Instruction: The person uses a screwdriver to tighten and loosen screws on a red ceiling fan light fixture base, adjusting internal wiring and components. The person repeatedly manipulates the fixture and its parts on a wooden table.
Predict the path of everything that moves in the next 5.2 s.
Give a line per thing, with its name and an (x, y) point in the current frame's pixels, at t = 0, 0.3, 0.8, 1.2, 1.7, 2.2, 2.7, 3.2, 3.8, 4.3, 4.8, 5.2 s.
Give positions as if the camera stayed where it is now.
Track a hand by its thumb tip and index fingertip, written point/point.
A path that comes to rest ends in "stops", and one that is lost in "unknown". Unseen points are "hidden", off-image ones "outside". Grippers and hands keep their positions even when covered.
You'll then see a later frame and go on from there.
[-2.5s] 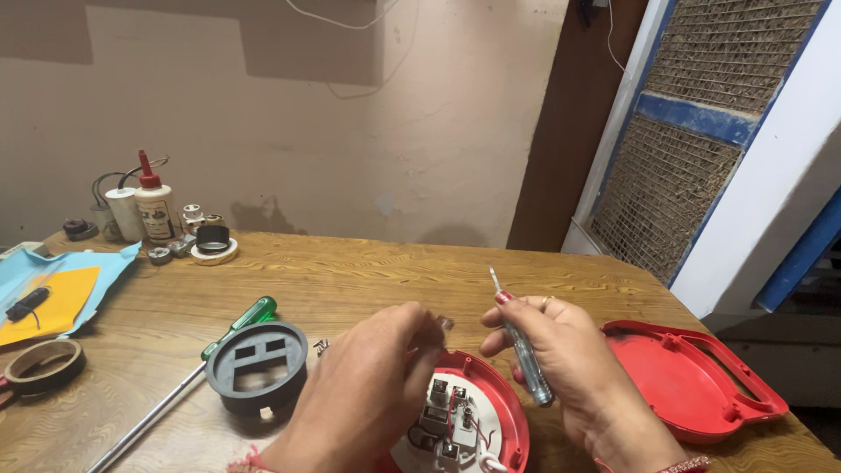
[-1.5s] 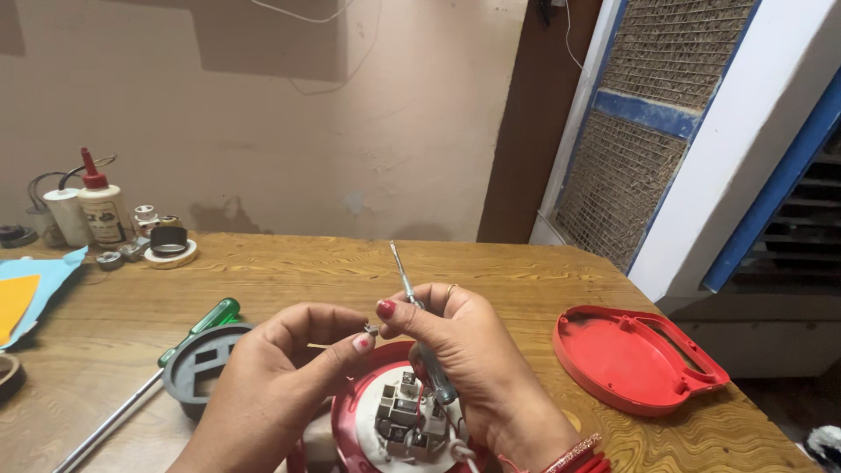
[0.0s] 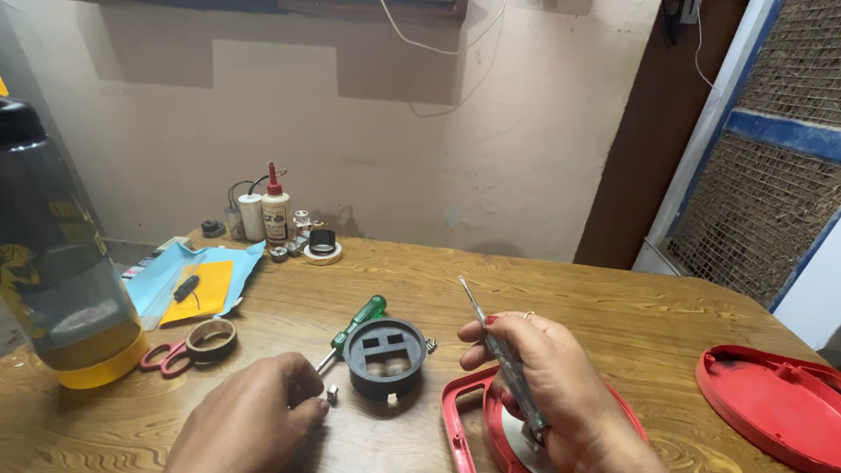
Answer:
clear-handled tester screwdriver: (499, 355) (501, 350) (494, 350) (543, 330) (452, 305) (446, 318) (450, 325) (449, 354) (480, 361) (480, 362) (497, 365) (498, 366)
red round fixture base with white socket plate: (541, 431) (541, 431) (541, 431) (541, 431) (541, 431) (535, 429) (542, 436) (545, 438) (556, 439) stops
left hand: (317, 408)/(308, 396) (312, 345)/(299, 339) (433, 315)/(432, 306) (549, 358)/(530, 336) (464, 309)/(449, 299) (457, 319)/(438, 312) (463, 327)/(435, 321) (460, 340)/(435, 346) (484, 339)/(464, 349) (481, 334)/(465, 345) (500, 334)/(481, 341) (503, 340)/(484, 348)
right hand: (497, 318)/(470, 337) (502, 314)/(475, 334) (492, 312)/(495, 330) (549, 308)/(544, 324) (613, 368)/(612, 368) (607, 427)/(595, 407) (618, 403)/(596, 377) (589, 384)/(588, 368) (574, 378)/(578, 376) (566, 381)/(569, 375) (564, 389)/(562, 386) (566, 393)/(560, 389)

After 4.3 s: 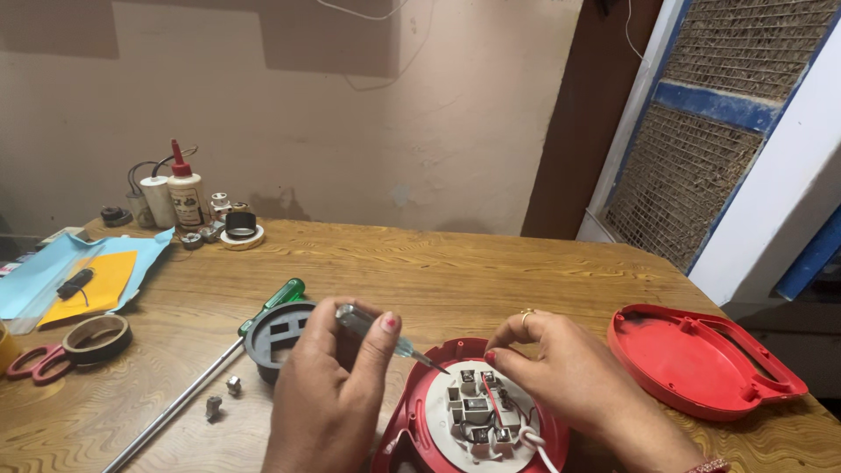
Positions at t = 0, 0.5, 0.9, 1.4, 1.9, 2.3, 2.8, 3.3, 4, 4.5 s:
clear-handled tester screwdriver: (393, 342) (408, 343) (410, 344) (401, 350) (393, 356) (396, 354) (392, 356) (394, 355) (396, 355) (372, 326)
left hand: (391, 312)/(379, 324) (408, 310)/(394, 319) (413, 316)/(399, 326) (397, 324)/(386, 333) (373, 337)/(371, 345) (386, 336)/(375, 344) (377, 339)/(371, 350) (380, 331)/(374, 348) (381, 334)/(374, 349) (362, 304)/(352, 317)
right hand: (488, 352)/(494, 347) (486, 361)/(487, 357) (488, 365)/(485, 361) (489, 365)/(486, 360) (487, 366)/(488, 361) (485, 367)/(489, 369) (487, 367)/(491, 367) (487, 368)/(489, 368) (489, 366)/(489, 366) (485, 352)/(478, 342)

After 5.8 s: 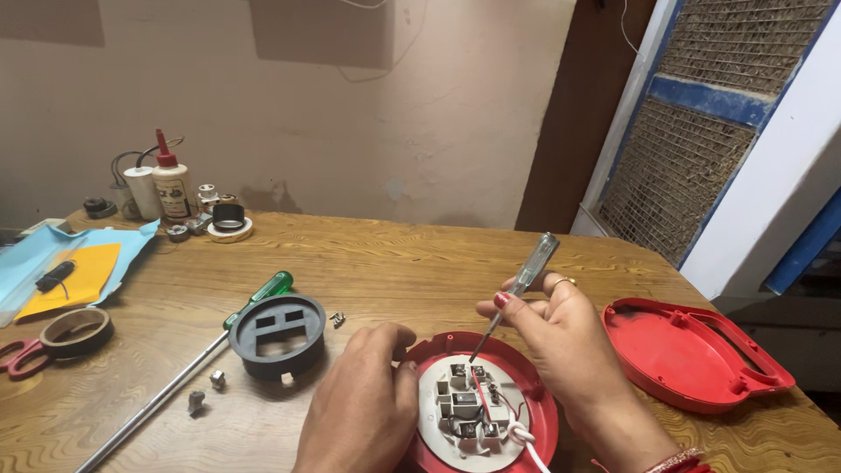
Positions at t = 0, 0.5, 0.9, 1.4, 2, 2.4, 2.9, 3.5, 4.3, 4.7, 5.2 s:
clear-handled tester screwdriver: (513, 294) (507, 299) (504, 302) (513, 307) (518, 314) (527, 303) (542, 289) (548, 286) (526, 300) (521, 305) (520, 306)
left hand: (414, 360)/(405, 332) (406, 370)/(408, 339) (406, 368)/(409, 340) (403, 369)/(407, 339) (400, 369)/(404, 339) (411, 366)/(407, 338) (449, 371)/(446, 348) (450, 373)/(454, 368) (442, 381)/(454, 363) (466, 373)/(444, 358) (463, 370)/(440, 360)
right hand: (506, 295)/(507, 288) (497, 301)/(498, 297) (490, 300)/(501, 299) (500, 307)/(502, 306) (513, 307)/(506, 324) (520, 299)/(517, 297) (537, 280)/(531, 287) (541, 277)/(536, 284) (521, 288)/(517, 296) (514, 295)/(511, 302) (513, 296)/(510, 303)

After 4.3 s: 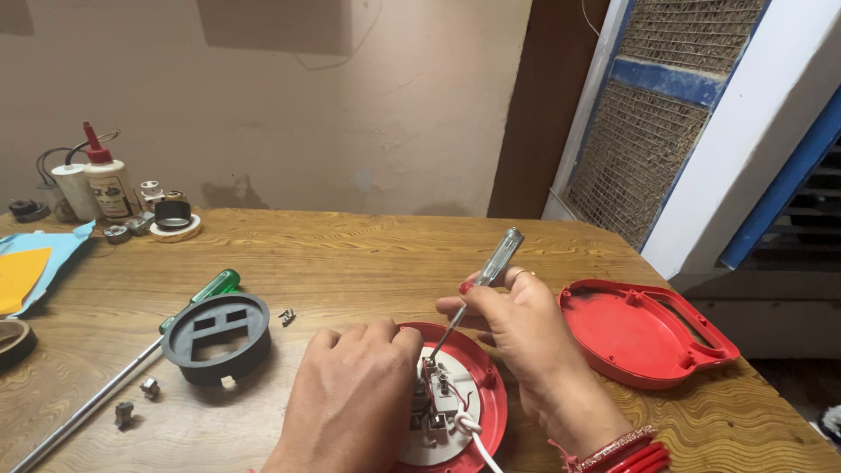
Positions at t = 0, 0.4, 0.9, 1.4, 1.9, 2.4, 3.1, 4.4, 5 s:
clear-handled tester screwdriver: (477, 289) (473, 294) (472, 296) (470, 295) (473, 293) (474, 294) (477, 283) (356, 281) (359, 289)
left hand: (394, 377)/(406, 357) (418, 367)/(396, 352) (414, 364)/(391, 355) (417, 372)/(392, 363) (415, 373)/(398, 361) (419, 372)/(403, 369) (413, 388)/(405, 375) (361, 288)/(378, 303) (365, 293)/(375, 311)
right hand: (471, 277)/(470, 285) (465, 284)/(464, 292) (464, 286)/(463, 293) (461, 284)/(460, 292) (464, 290)/(461, 290) (464, 284)/(463, 292) (467, 275)/(467, 281) (396, 359)/(428, 341) (405, 358)/(425, 345)

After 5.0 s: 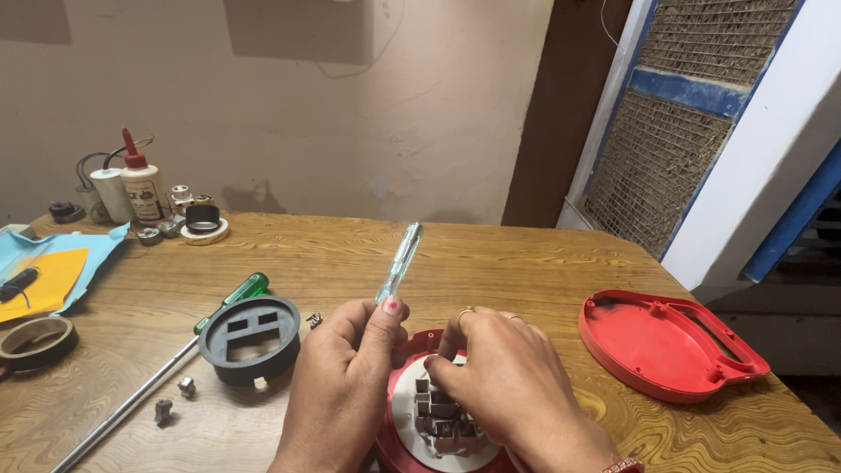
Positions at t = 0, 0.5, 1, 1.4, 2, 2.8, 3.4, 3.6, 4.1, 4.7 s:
clear-handled tester screwdriver: (388, 294) (388, 296) (372, 282) (369, 285) (361, 286) (352, 285) (333, 305) (341, 315) (349, 322) (318, 304)
left hand: (394, 298)/(401, 316) (395, 301)/(403, 321) (377, 290)/(392, 297) (353, 292)/(383, 295) (355, 292)/(355, 285) (349, 286)/(353, 289) (358, 307)/(344, 291) (361, 312)/(356, 305) (365, 317)/(361, 312) (322, 320)/(352, 311)
right hand: (431, 364)/(449, 351) (438, 354)/(458, 353) (426, 352)/(457, 342) (429, 362)/(457, 350) (433, 358)/(453, 348) (439, 363)/(459, 354) (437, 366)/(458, 358) (439, 363)/(461, 363) (451, 359)/(464, 362) (465, 339)/(473, 345)

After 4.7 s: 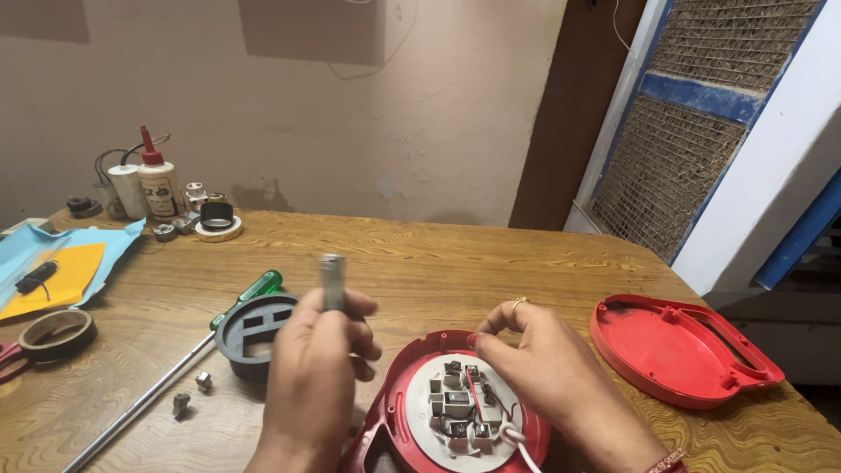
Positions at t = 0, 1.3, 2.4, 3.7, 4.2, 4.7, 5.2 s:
clear-handled tester screwdriver: (334, 301) (430, 367) (428, 369) (434, 295) (528, 276) (530, 299) (524, 301)
left hand: (339, 316)/(367, 308) (446, 384)/(438, 349) (438, 392)/(440, 351) (442, 290)/(439, 280) (418, 334)/(394, 304) (422, 354)/(409, 337) (424, 357)/(412, 335)
right hand: (479, 339)/(485, 344) (481, 349)/(481, 333) (482, 349)/(486, 334) (441, 320)/(412, 284) (526, 293)/(517, 272) (531, 296)/(526, 283) (523, 297)/(520, 285)

